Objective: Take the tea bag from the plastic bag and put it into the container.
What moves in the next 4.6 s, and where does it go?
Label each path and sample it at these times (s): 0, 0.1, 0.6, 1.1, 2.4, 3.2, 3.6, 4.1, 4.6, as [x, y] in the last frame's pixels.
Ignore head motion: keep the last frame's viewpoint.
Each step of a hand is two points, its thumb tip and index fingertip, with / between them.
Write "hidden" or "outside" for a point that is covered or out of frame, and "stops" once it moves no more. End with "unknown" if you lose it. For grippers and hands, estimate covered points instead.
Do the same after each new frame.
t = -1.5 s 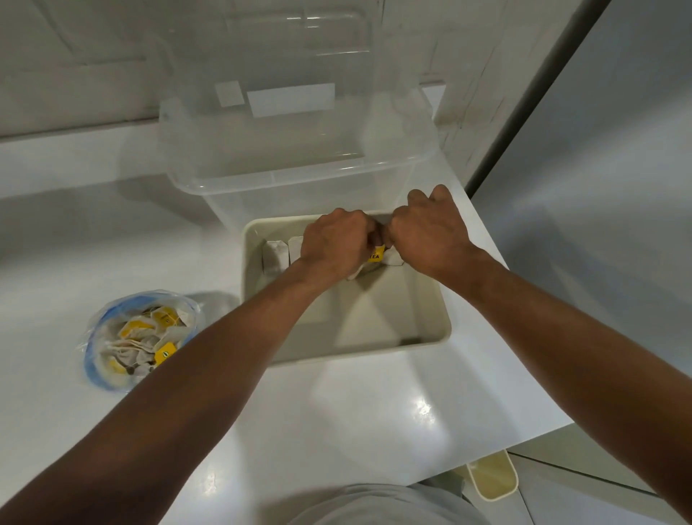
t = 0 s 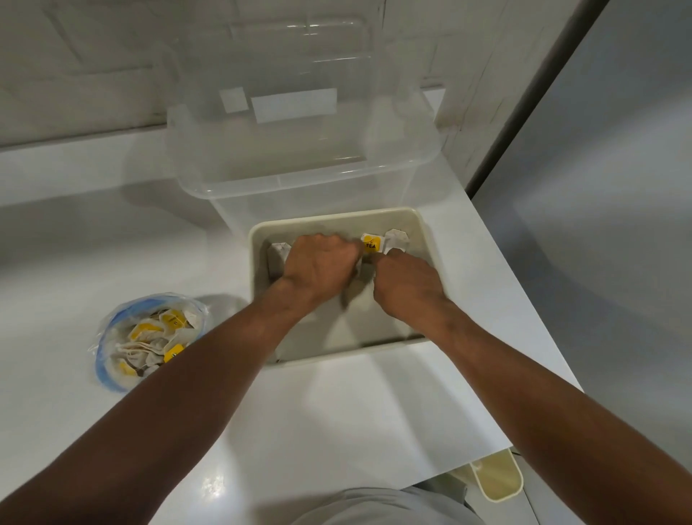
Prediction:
white tea bag: hidden hidden hidden hidden hidden hidden [133, 328] [119, 317] [111, 322]
tea bag with yellow tag: hidden hidden hidden hidden hidden hidden [170, 326] [152, 318] [173, 314]
left hand: [350, 260]/[346, 253] [349, 275]/[345, 271] [355, 285]/[350, 272] [349, 281]/[343, 261] [219, 281]/[226, 266] [157, 338]/[158, 339] [133, 328]/[127, 322] [111, 304]/[117, 307] [107, 322]/[108, 286]
right hand: [382, 273]/[375, 260] [383, 273]/[378, 257] [376, 272]/[377, 269] [373, 271]/[368, 265] [279, 290]/[274, 281] [170, 335]/[172, 331] [153, 328]/[174, 320] [139, 311]/[161, 310] [167, 317]/[149, 293]

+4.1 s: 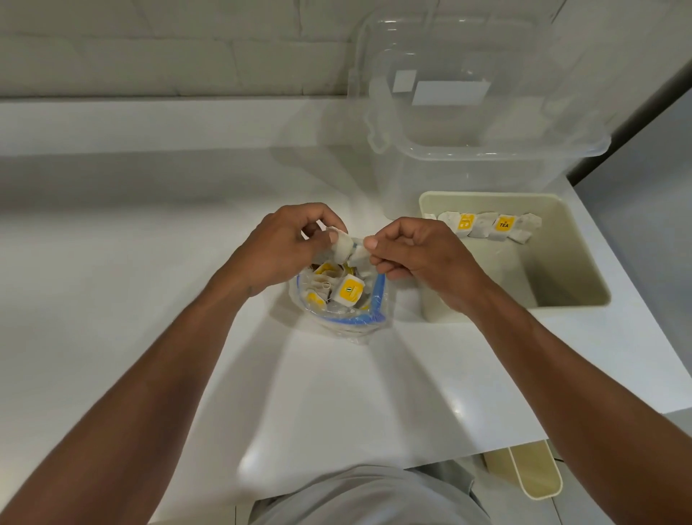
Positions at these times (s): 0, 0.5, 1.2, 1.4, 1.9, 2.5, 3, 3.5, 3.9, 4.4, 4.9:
white tea bag: [343, 248] [336, 251] [349, 255] [387, 243] [464, 222] [438, 245] [449, 237] hidden hidden hidden [429, 226]
tea bag with yellow tag: [364, 253] [378, 253] [377, 261] [414, 248] [486, 227] [453, 244] [447, 232] [450, 229] [446, 233] stops
left hand: [336, 236]/[345, 239] [331, 250]/[343, 219] [346, 243]/[355, 238] [387, 233]/[395, 224] [451, 205]/[460, 204] [429, 214]/[427, 211] [427, 209]/[436, 215] [451, 244]/[446, 239] [449, 249]/[440, 245] [458, 242]/[460, 230] [371, 263]/[380, 246]
right hand: [367, 244]/[374, 248] [379, 254]/[365, 232] [378, 255]/[379, 247] [422, 241]/[421, 232] [494, 221]/[497, 215] [471, 229]/[464, 229] [463, 215]/[460, 215] [464, 245]/[457, 246] [460, 239]/[458, 240] [479, 242]/[480, 246] [420, 254]/[420, 255]

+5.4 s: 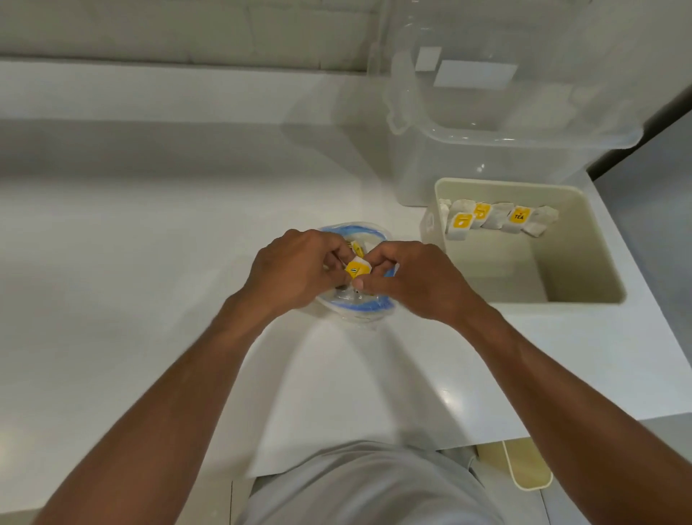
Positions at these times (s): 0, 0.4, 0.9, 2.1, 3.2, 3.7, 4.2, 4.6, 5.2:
tea bag with yellow tag: hidden hidden [364, 255] [365, 210] [480, 221] [486, 235] [480, 225] [478, 224] [482, 219]
tea bag with yellow tag: [358, 268] [392, 261] [398, 266] [392, 232] [538, 233] [509, 241] [501, 228] [501, 226] [506, 220]
left hand: [347, 275]/[350, 262] [340, 238]/[350, 233] [362, 242]/[347, 240] [370, 209]/[368, 214] [490, 211]/[498, 207] [499, 213]/[498, 216] [494, 203]/[490, 205] [488, 202]/[484, 203] [487, 222]/[472, 216]
right hand: [357, 277]/[367, 271] [393, 261]/[401, 261] [408, 264]/[407, 259] [396, 225]/[389, 221] [549, 225]/[542, 221] [518, 233]/[508, 231] [518, 218]/[505, 220] [520, 212]/[506, 212] [522, 214]/[530, 210]

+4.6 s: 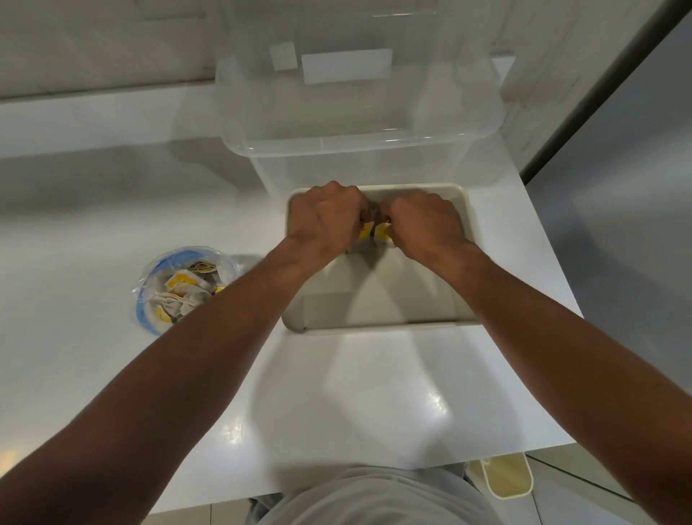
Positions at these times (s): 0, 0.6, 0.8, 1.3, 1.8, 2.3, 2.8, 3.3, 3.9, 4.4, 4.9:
tea bag with yellow tag: hidden hidden hidden hidden hidden hidden hidden [174, 286] [173, 294] [190, 285] [188, 281]
left hand: [357, 211]/[360, 210] [354, 234]/[341, 227] [357, 257]/[347, 248] [352, 250]/[340, 241] [319, 249]/[320, 239] [178, 268]/[177, 255] [160, 297]/[170, 291] [159, 289]/[167, 274] [162, 290]/[170, 285] [141, 270]/[154, 263] [153, 274]/[165, 260]
right hand: [396, 218]/[387, 218] [396, 220]/[405, 215] [389, 248]/[395, 242] [387, 245]/[384, 241] [344, 246]/[345, 246] [211, 282]/[211, 278] [183, 305]/[187, 291] [188, 280]/[192, 282] [172, 285]/[187, 278] [180, 279]/[202, 283] [186, 271]/[190, 278]

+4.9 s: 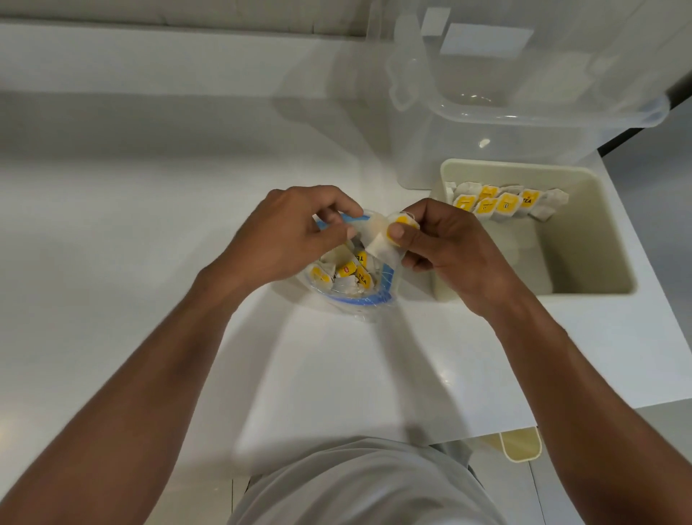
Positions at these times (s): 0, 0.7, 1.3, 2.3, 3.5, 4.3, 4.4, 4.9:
tea bag with yellow tag: [348, 238] [331, 224] [361, 202] [554, 163] [530, 208] stops
tea bag with yellow tag: [393, 238] [389, 250] [386, 213] [612, 187] [547, 214] [548, 206] stops
left hand: [350, 228]/[359, 215] [340, 227]/[340, 212] [356, 193]/[363, 188] [545, 145]/[555, 143] [532, 188]/[533, 182] [522, 237]/[529, 224] [515, 236]/[527, 226] [518, 237]/[528, 213]
right hand: [390, 228]/[397, 235] [386, 250]/[395, 240] [384, 213]/[388, 208] [634, 184]/[631, 180] [588, 195]/[579, 198] [569, 225]/[557, 223] [557, 234]/[545, 233] [560, 236]/[546, 234]

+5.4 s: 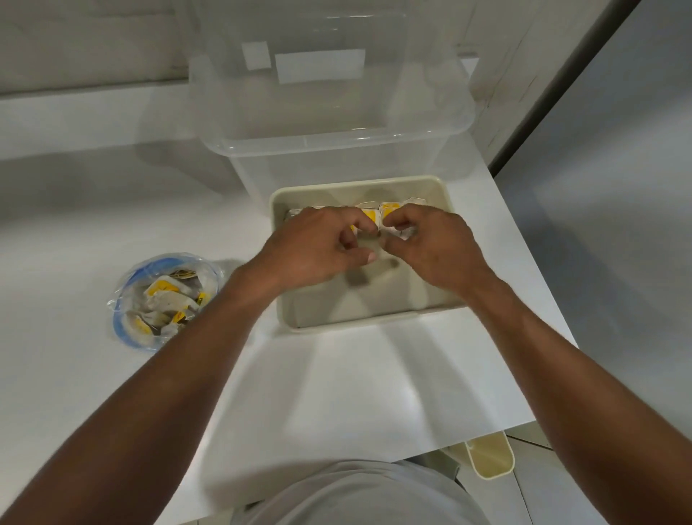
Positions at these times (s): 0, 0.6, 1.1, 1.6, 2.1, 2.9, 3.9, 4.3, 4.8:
tea bag with yellow tag: hidden hidden hidden [174, 319] [171, 309] [162, 293] [165, 275] [163, 280] [146, 284]
tea bag with yellow tag: hidden hidden [177, 311] [183, 309] [176, 275] [196, 287] [187, 292] [197, 288] [177, 312]
left hand: [375, 253]/[377, 232] [231, 282]/[232, 263] [163, 313]/[170, 286] [168, 318]/[177, 307] [155, 300]/[179, 291] [149, 283]/[165, 278] [169, 272]/[157, 265] [161, 263]/[179, 266] [155, 280]/[149, 274]
right hand: [382, 235]/[386, 223] [256, 266]/[254, 264] [184, 316]/[187, 305] [189, 298]/[197, 304] [186, 269]/[191, 275] [204, 274]/[207, 271] [186, 274]/[192, 272] [194, 270]/[199, 267] [181, 301]/[182, 297]

